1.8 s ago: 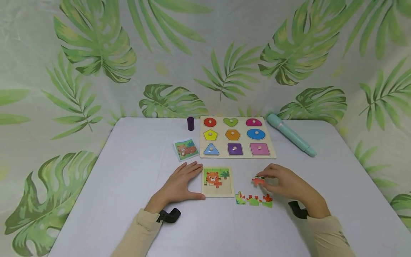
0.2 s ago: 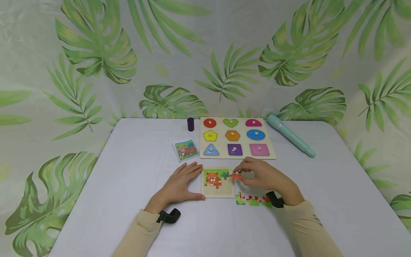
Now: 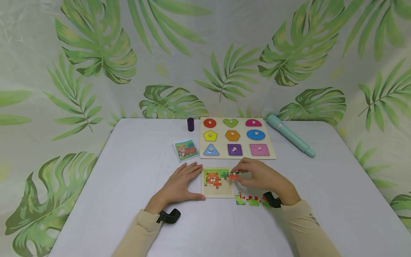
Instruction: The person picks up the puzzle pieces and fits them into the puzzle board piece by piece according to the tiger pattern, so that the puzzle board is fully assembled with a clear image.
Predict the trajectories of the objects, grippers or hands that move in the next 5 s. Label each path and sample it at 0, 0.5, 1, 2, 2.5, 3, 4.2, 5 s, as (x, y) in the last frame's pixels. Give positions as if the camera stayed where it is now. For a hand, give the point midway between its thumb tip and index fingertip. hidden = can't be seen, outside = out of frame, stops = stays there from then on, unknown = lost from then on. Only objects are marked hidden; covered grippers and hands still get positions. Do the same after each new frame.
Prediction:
orange tiger-back jigsaw piece: (234, 177) (229, 178) (225, 181) stops
right hand: (237, 177) (232, 179) (228, 181) (228, 182) (227, 182) (227, 182) (235, 188) (241, 198)

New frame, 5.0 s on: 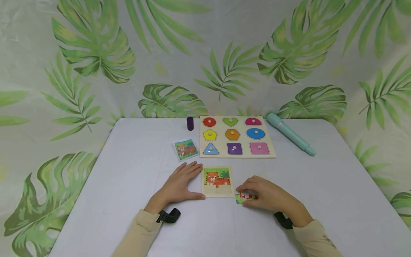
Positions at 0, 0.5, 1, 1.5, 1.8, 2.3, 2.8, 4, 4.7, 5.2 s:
green corner jigsaw piece with tiger paw: (240, 198) (241, 198) (241, 198) (239, 196) (235, 194) (227, 189) (220, 187) (209, 188) stops
right hand: (241, 197) (242, 198) (242, 198) (241, 195) (238, 193) (230, 188) (223, 187) (213, 189) stops

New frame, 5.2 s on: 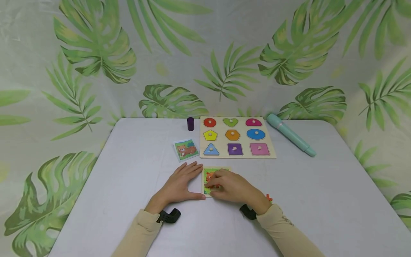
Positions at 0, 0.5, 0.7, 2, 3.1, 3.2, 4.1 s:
right hand: (211, 190) (211, 190) (211, 190) (225, 189) (243, 190) (244, 191) (252, 195)

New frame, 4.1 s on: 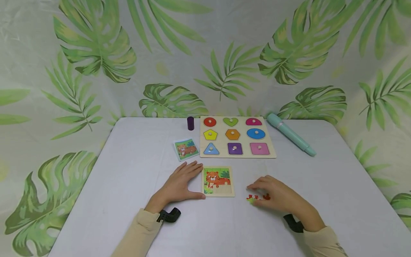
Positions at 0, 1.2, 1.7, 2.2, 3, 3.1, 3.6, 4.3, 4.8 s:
green edge jigsaw piece with tiger belly: (252, 199) (253, 198) (253, 198) (252, 196) (251, 196) (251, 196) (247, 192) (236, 187) (229, 187)
right hand: (252, 195) (255, 198) (255, 198) (254, 196) (253, 195) (253, 195) (250, 192) (239, 186) (232, 186)

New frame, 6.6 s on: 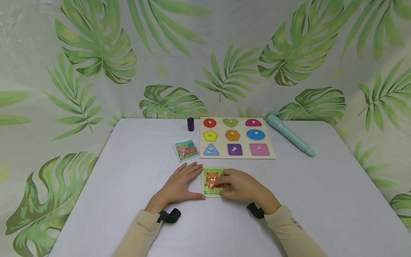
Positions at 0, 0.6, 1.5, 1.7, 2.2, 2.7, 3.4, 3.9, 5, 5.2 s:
right hand: (221, 189) (221, 188) (220, 190) (221, 188) (233, 188) (246, 188) (259, 192) (265, 197) stops

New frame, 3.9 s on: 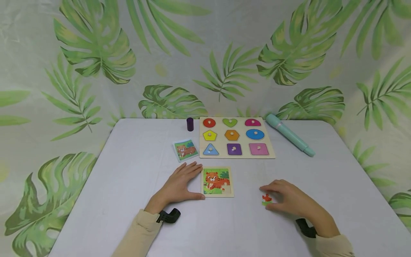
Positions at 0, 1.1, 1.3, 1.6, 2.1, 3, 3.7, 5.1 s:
orange and green hind-leg jigsaw piece: (266, 201) (265, 199) (265, 196) (263, 194) (257, 191) (244, 185) (231, 186) (226, 189)
right hand: (265, 197) (267, 199) (267, 196) (266, 194) (259, 191) (246, 186) (234, 186) (228, 190)

